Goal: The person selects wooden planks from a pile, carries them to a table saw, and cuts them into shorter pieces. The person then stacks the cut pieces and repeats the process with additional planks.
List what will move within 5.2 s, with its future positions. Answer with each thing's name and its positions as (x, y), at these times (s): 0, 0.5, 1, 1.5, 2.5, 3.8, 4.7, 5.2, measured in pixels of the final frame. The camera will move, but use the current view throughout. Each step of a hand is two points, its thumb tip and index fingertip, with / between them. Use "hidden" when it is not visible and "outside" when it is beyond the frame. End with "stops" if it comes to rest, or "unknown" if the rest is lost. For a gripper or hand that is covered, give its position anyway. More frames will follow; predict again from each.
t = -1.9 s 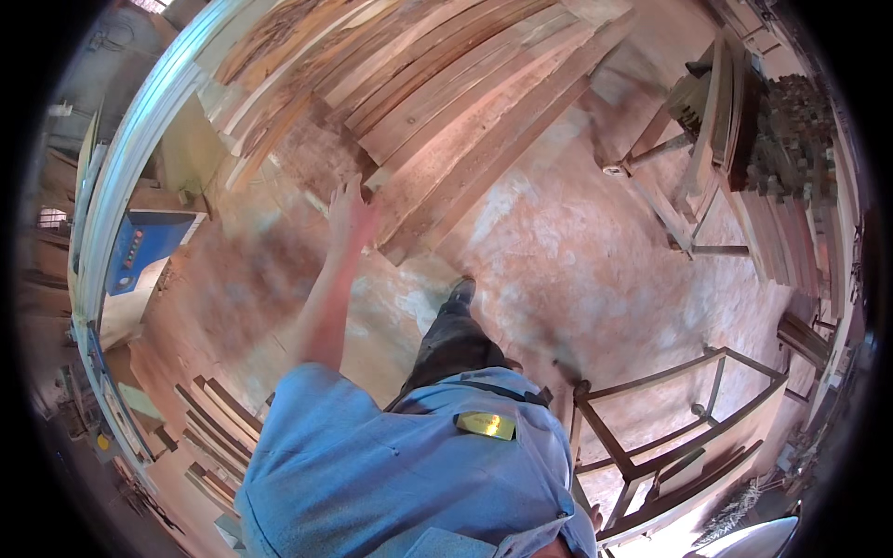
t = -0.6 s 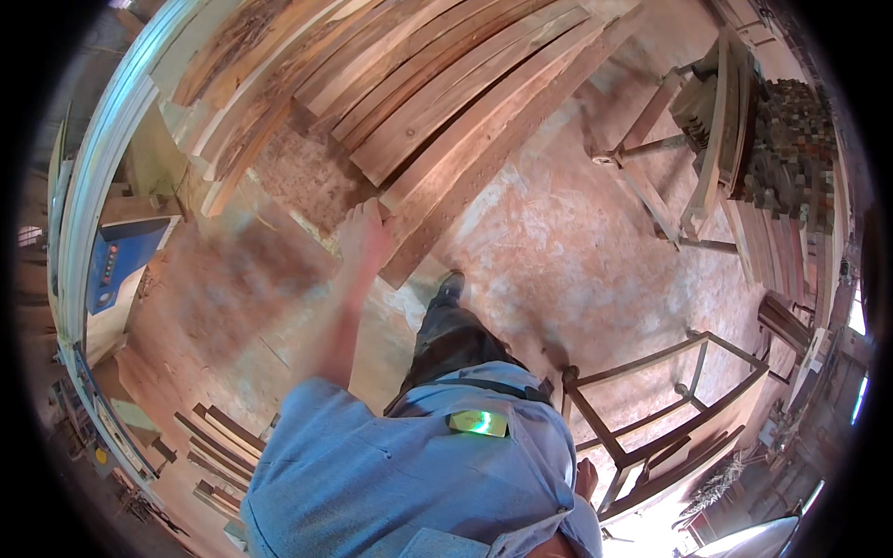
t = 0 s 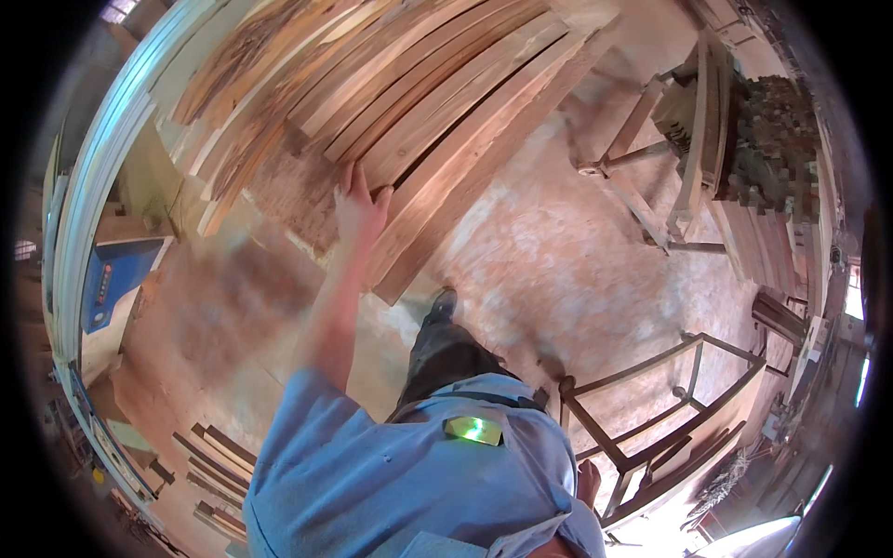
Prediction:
long dark brown plank: (684, 477) (684, 477) (684, 477) (684, 477) (684, 477) (684, 477) (651, 489) (652, 512)
left hand: (388, 190)/(358, 164) (385, 195)/(361, 169) (370, 171)/(343, 154) (335, 150)/(309, 137) (360, 262)/(334, 239) (325, 274)/(318, 269) (466, 352)/(460, 353) (452, 330)/(444, 318)
right hand: (587, 458)/(583, 458) (579, 456)/(575, 454) (577, 453)/(574, 452) (576, 449)/(573, 447) (585, 440)/(580, 439) (552, 459)/(546, 455) (544, 518)/(543, 504) (578, 521)/(578, 508)

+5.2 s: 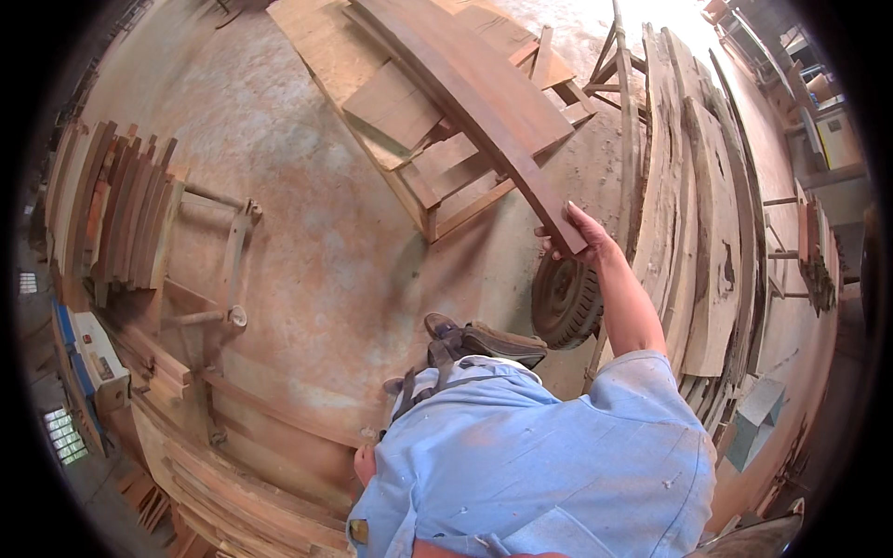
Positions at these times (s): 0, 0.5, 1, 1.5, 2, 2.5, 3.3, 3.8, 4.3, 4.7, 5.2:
long dark brown plank: (474, 112) (464, 98) (474, 96) (394, 136) (394, 136) hidden hidden hidden hidden hidden hidden
left hand: (368, 446)/(368, 446) (378, 445)/(376, 446) (375, 442)/(376, 442) (402, 448)/(407, 449) (439, 472)/(446, 468) (386, 538)/(380, 527) outside outside outside outside outside
right hand: (567, 203)/(543, 213) (531, 232)/(545, 226) (559, 211)/(549, 225) (558, 259)/(560, 274) (390, 265)/(398, 265) (366, 557)/outside outside outside outside outside outside

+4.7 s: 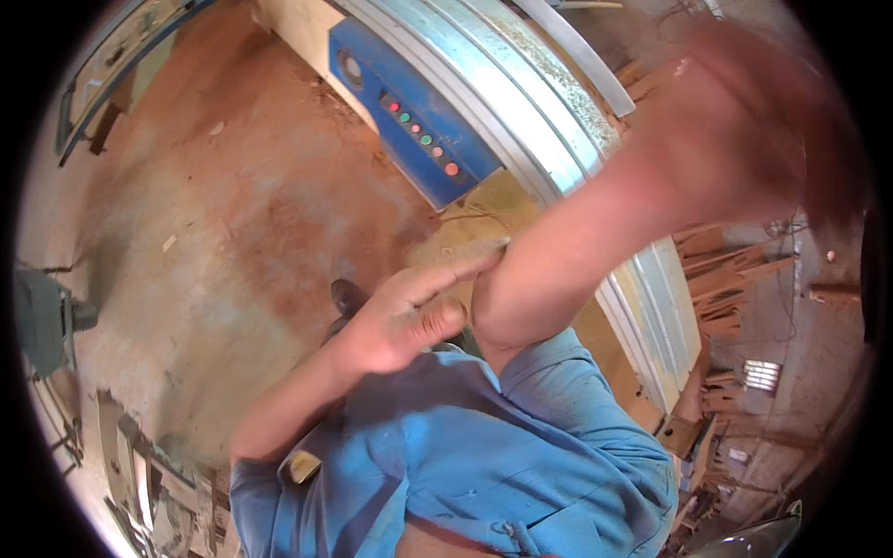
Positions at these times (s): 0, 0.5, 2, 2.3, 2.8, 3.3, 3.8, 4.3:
left hand: (469, 320)/(500, 263) (414, 105)/(427, 54) outside outside (314, 0)/(314, 13) outside outside outside
right hand: (543, 19)/(566, 27) (533, 28)/(495, 30) outside outside outside/(331, 2) (361, 32)/(370, 34) (363, 51)/(395, 27) (364, 39)/(369, 37)

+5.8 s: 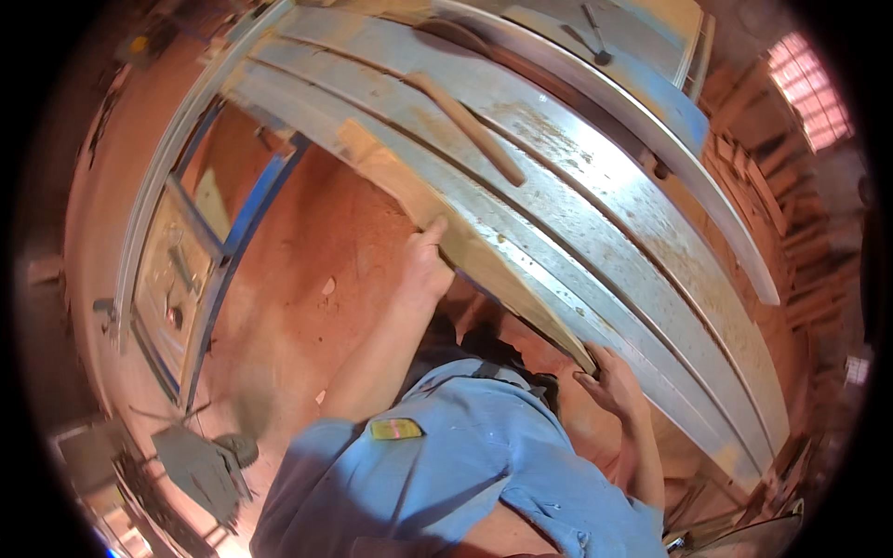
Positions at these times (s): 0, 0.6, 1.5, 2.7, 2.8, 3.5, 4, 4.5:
rough bark-edged plank: (467, 244) (470, 238) (497, 233) (365, 183) (363, 183) (451, 194) (636, 288) (693, 338)
short wooden push stick: (470, 127) (470, 127) (470, 127) (447, 140) (461, 157) (656, 365) (694, 382) (685, 389)
left hand: (438, 217)/(449, 208) (464, 213)/(471, 212) (419, 195)/(414, 165) (366, 184)/(372, 184) (364, 184)/(372, 182) (425, 185)/(426, 161) (581, 259)/(583, 213) (632, 319)/(644, 272)
right hand: (577, 378)/(586, 349) (596, 367)/(598, 346) (693, 365)/(652, 339) (495, 193)/(497, 190) (511, 211)/(516, 212) (609, 384)/(597, 390) (661, 394)/(651, 391) (627, 407)/(634, 411)

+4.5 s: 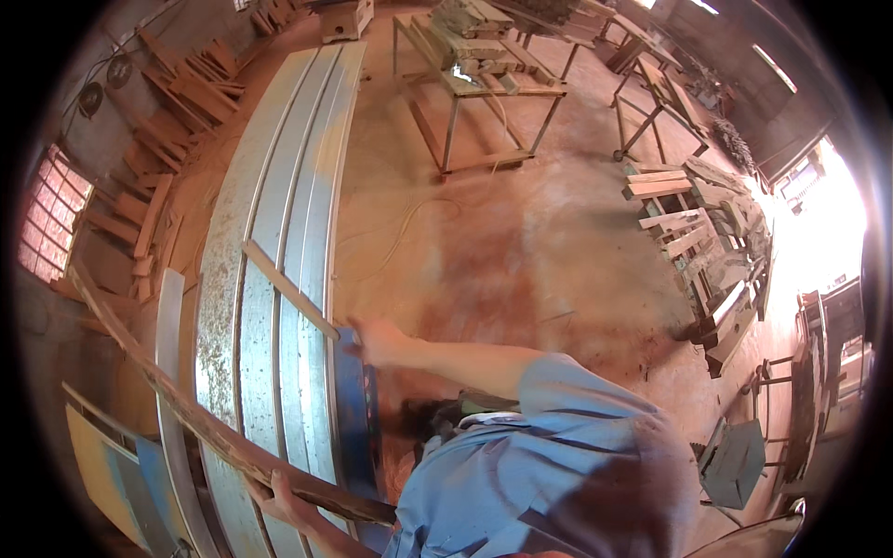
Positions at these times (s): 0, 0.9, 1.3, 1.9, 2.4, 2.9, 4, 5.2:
rough bark-edged plank: (230, 446) (502, 94) (579, 86) (547, 70) (516, 53) (521, 57) hidden hidden
left hand: (274, 468)/(244, 465) (514, 141)/(488, 128) (501, 134)/(483, 127) (415, 224)/(417, 227) (456, 216)/(455, 218) (435, 206)/(434, 208) (452, 228)/(448, 231) (598, 327)/(600, 325)
right hand: (348, 352)/(351, 326) (544, 234)/(537, 217) (577, 172)/(578, 172) (554, 118)/(557, 131) (518, 78)/(519, 90) (543, 126)/(539, 133) (580, 296)/(579, 294) (449, 383)/(444, 377)

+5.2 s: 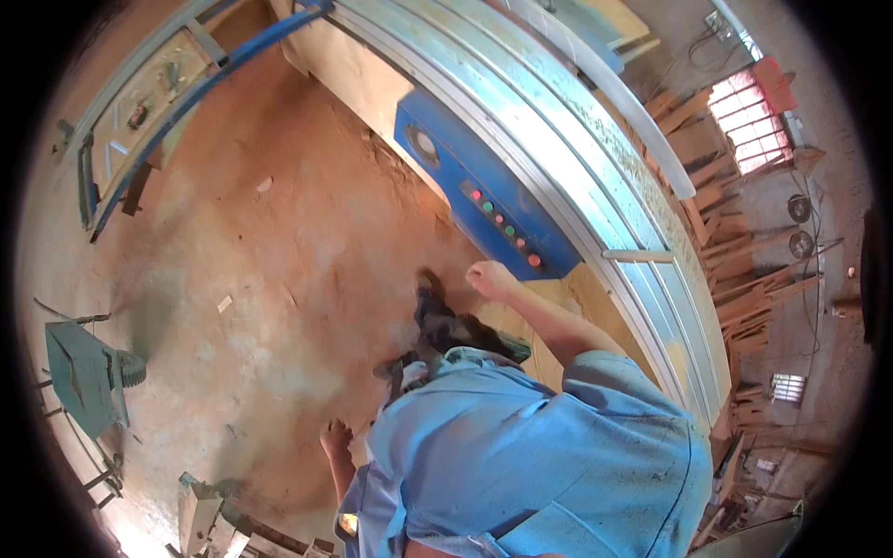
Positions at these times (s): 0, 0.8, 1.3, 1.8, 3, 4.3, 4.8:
blue and aluminium rip fence: (593, 59) (593, 59) (593, 59) (593, 59) (551, 17) (561, 34) (566, 32)
left hand: (338, 421)/(338, 424) (321, 340)/(323, 342) (281, 341)/(274, 339) (370, 175)/(369, 173) (582, 58)/(581, 36) outside outside
right hand: (466, 271)/(469, 274) (467, 243)/(478, 226) (464, 231)/(474, 225) (553, 131)/(552, 136) (600, 51)/(597, 72) (600, 43)/(600, 67) (604, 44)/(608, 62)

